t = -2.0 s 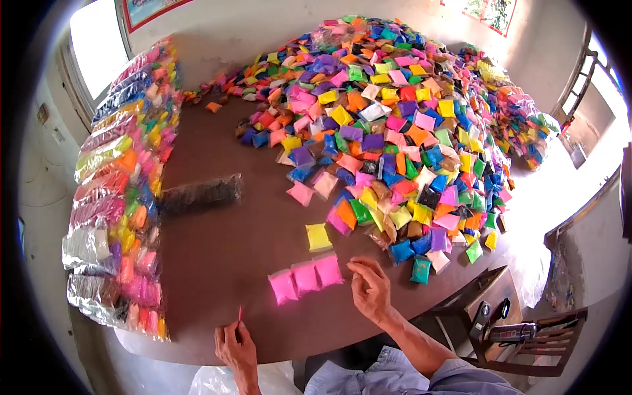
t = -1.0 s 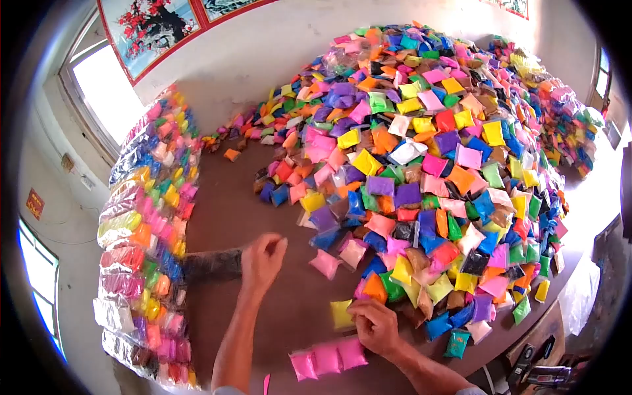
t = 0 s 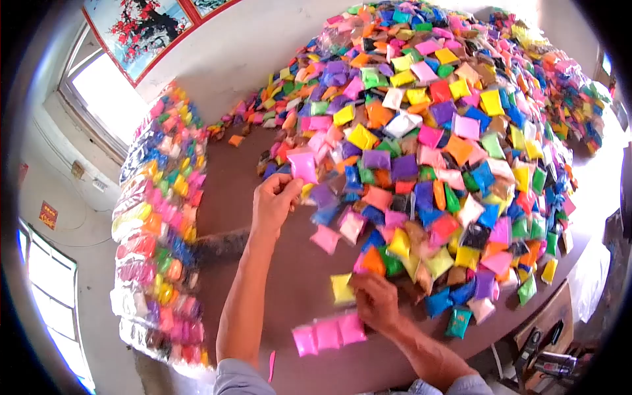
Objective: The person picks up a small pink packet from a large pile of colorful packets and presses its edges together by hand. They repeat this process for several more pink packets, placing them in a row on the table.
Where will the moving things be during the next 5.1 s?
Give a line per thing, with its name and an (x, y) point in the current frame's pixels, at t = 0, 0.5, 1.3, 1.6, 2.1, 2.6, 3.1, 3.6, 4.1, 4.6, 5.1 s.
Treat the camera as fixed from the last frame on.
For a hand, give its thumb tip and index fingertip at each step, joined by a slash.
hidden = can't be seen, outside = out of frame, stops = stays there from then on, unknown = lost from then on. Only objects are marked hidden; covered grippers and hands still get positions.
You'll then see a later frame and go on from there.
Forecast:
small pink packet: (303, 167) (362, 363) (356, 385) (357, 391) (360, 376) (365, 377) (372, 361) (376, 354) (364, 366) (354, 381) (359, 381)
left hand: (297, 180)/(296, 184) (356, 377)/(356, 376) (346, 379)/(349, 374) (345, 382)/(342, 387) (355, 369)/(358, 365) (359, 378)/(363, 374) (366, 379)/(369, 365) (362, 374)/(366, 362) (352, 372)/(358, 364) (347, 376)/(350, 373) (356, 377)/(358, 372)
right hand: (363, 288)/(355, 285) (368, 363)/(362, 359) (359, 383)/(361, 377) (357, 378)/(360, 373) (368, 370)/(367, 365) (376, 370)/(371, 362) (383, 355)/(378, 346) (385, 350)/(386, 338) (373, 359)/(376, 356) (362, 378)/(363, 374) (367, 375)/(366, 371)

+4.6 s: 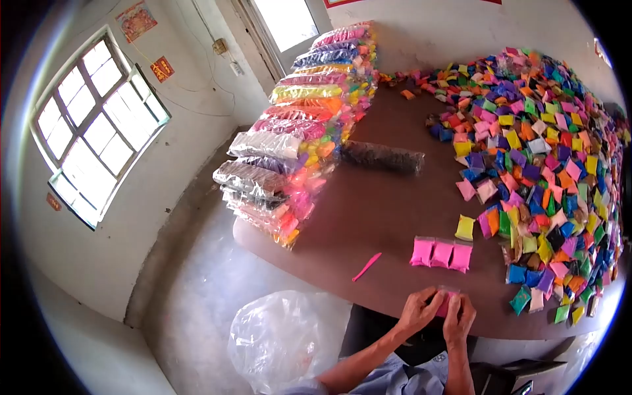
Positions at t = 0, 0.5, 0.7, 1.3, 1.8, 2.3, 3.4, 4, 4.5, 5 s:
small pink packet: (444, 301) (448, 302) (446, 301) (450, 297) (454, 290) (452, 293) (447, 302) stops

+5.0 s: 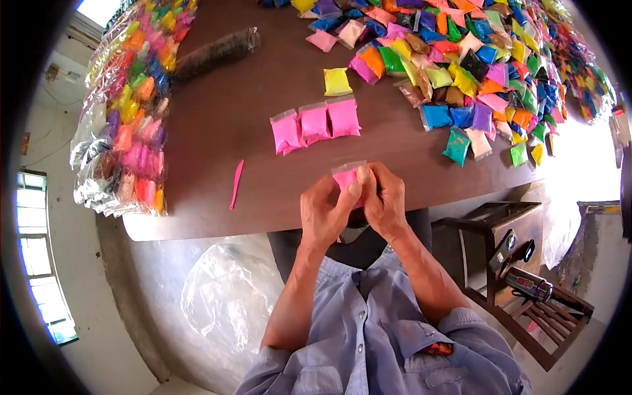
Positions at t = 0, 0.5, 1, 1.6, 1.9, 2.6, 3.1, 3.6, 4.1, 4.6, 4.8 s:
small pink packet: (350, 182) (346, 187) (353, 177) (357, 173) (351, 170) (353, 169) (349, 174) (348, 179) (347, 184) (347, 189) (351, 190)
left hand: (349, 182)/(343, 191) (337, 177)/(332, 195) (352, 181)/(347, 191) (357, 186)/(353, 190) (349, 180)/(346, 193) (348, 180)/(346, 186) (342, 177)/(343, 186) (344, 181)/(344, 183) (341, 180)/(343, 178) stops
right hand: (363, 168)/(361, 178) (357, 170)/(357, 177) (363, 172)/(361, 170) (367, 168)/(364, 167) (361, 171)/(359, 168) (363, 173)/(361, 163) (358, 176)/(357, 167) (357, 180)/(356, 170) (353, 180)/(353, 172) (354, 179)/(353, 175) (357, 177)/(356, 173)

